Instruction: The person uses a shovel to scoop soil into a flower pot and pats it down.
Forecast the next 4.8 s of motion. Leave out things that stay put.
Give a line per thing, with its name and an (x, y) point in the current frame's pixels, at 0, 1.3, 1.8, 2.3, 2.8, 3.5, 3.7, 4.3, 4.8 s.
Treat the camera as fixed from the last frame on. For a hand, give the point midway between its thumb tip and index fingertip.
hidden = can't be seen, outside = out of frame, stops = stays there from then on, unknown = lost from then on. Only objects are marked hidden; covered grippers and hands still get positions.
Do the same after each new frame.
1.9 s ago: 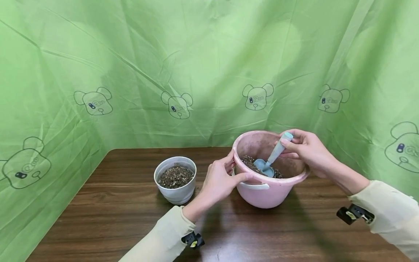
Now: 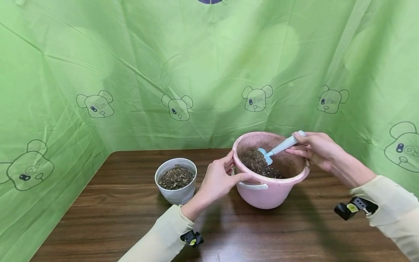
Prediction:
light blue garden shovel: (273, 152) (282, 142) (279, 139) (267, 136) (239, 135) (205, 146) (200, 149) (196, 156) (194, 156)
left hand: (242, 160) (229, 157) (222, 155) (206, 155) (180, 157) (156, 171) (156, 174) (158, 179) (159, 180)
right hand: (291, 137) (305, 129) (304, 125) (291, 122) (261, 118) (223, 128) (218, 131) (209, 138) (204, 138)

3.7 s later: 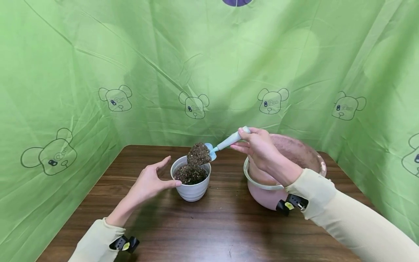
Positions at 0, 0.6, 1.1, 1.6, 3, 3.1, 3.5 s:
light blue garden shovel: (219, 147) (213, 154) (212, 153) (210, 151) (215, 146) (219, 144) (249, 132)
right hand: (237, 130) (227, 137) (223, 137) (217, 137) (227, 134) (234, 130) (274, 117)

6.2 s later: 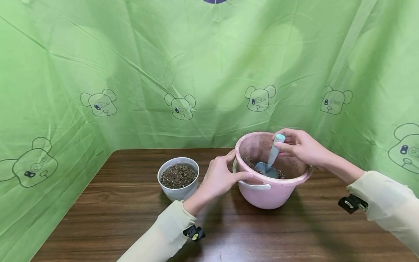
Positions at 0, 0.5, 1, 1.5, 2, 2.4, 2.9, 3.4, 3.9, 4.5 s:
light blue garden shovel: (271, 159) (273, 160) (275, 159) (275, 159) (274, 157) (281, 152) (285, 147) (287, 142) (285, 137) (258, 133)
left hand: (245, 160) (245, 160) (245, 159) (245, 160) (245, 160) (243, 159) (240, 159) (237, 158) (232, 157) (214, 154)
right hand: (275, 144) (279, 141) (284, 138) (287, 140) (290, 139) (302, 135) (309, 131) (312, 127) (309, 123) (283, 115)

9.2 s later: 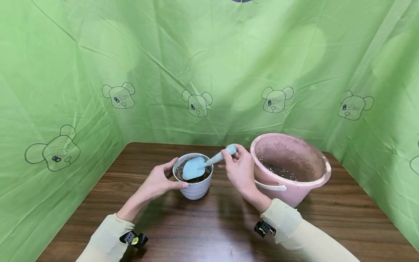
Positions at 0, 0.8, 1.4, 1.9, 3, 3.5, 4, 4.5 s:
light blue garden shovel: (207, 163) (209, 160) (203, 164) (196, 167) (197, 163) (190, 168) (196, 162) (197, 164)
white ribbed flower pot: (194, 178) (193, 177) (193, 177) (186, 179) (183, 180) stops
left hand: (181, 171) (182, 170) (180, 170) (173, 174) (171, 173) stops
right hand: (222, 151) (226, 150) (221, 154) (214, 157) (213, 153) (206, 154) (209, 151) (211, 154)

